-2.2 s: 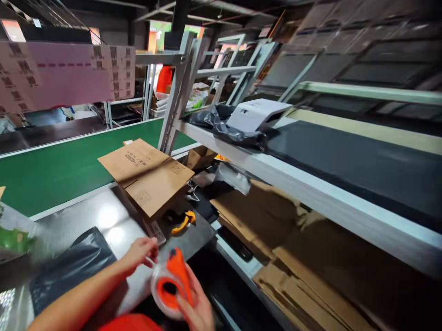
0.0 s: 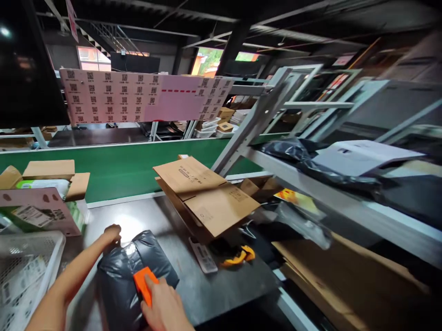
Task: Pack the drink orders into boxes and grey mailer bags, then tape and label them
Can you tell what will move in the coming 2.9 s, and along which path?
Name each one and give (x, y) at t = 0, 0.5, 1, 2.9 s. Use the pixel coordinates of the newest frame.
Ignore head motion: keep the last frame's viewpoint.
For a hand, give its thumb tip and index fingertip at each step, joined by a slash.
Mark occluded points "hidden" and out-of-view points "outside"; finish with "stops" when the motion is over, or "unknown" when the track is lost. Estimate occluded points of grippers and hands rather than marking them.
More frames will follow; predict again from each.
grey mailer bag parcel: (135, 274) (150, 297) (143, 254) (141, 236)
orange tape dispenser: (146, 285) (145, 263) (144, 242) (204, 300)
left hand: (136, 233)/(129, 238) (154, 255)/(143, 265) (134, 248)/(137, 228) (131, 242)/(126, 241)

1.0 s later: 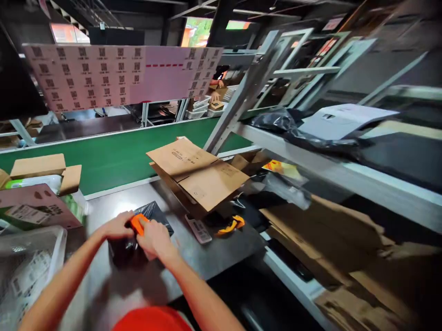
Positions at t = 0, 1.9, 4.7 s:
grey mailer bag parcel: (140, 235) (138, 220) (135, 218)
orange tape dispenser: (140, 225) (198, 267) (147, 210)
left hand: (132, 231)/(134, 213) (129, 227)/(124, 226) unknown
right hand: (142, 238)/(142, 226) (196, 261)/(191, 249) (149, 223)/(148, 210)

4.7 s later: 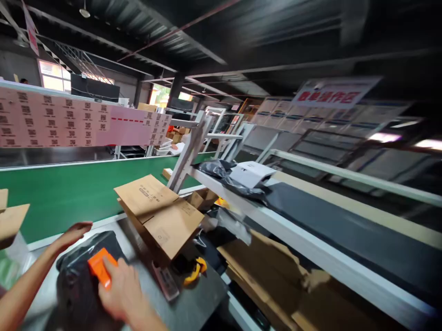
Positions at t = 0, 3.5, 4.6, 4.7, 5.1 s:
grey mailer bag parcel: (86, 280) (71, 314) (67, 316) stops
orange tape dispenser: (104, 267) hidden hidden (190, 307) (190, 307)

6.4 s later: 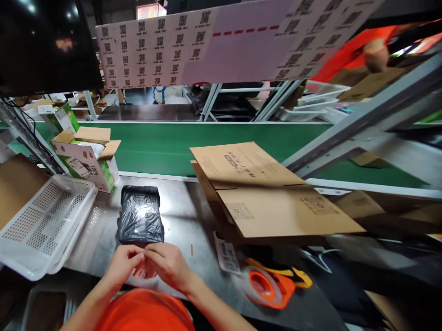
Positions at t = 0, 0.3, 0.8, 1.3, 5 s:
left hand: (148, 255)/(147, 258) (145, 253)/(145, 259) (142, 248)/(145, 255) (143, 247)/(146, 255) unknown

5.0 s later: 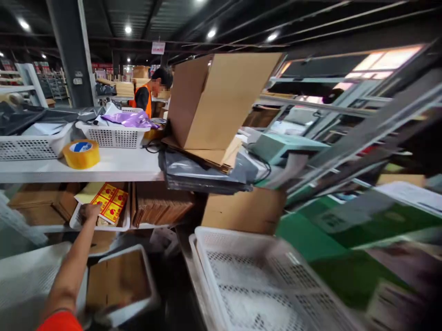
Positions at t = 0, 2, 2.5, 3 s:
single yellow fragile sticker: hidden (124, 278) outside hidden

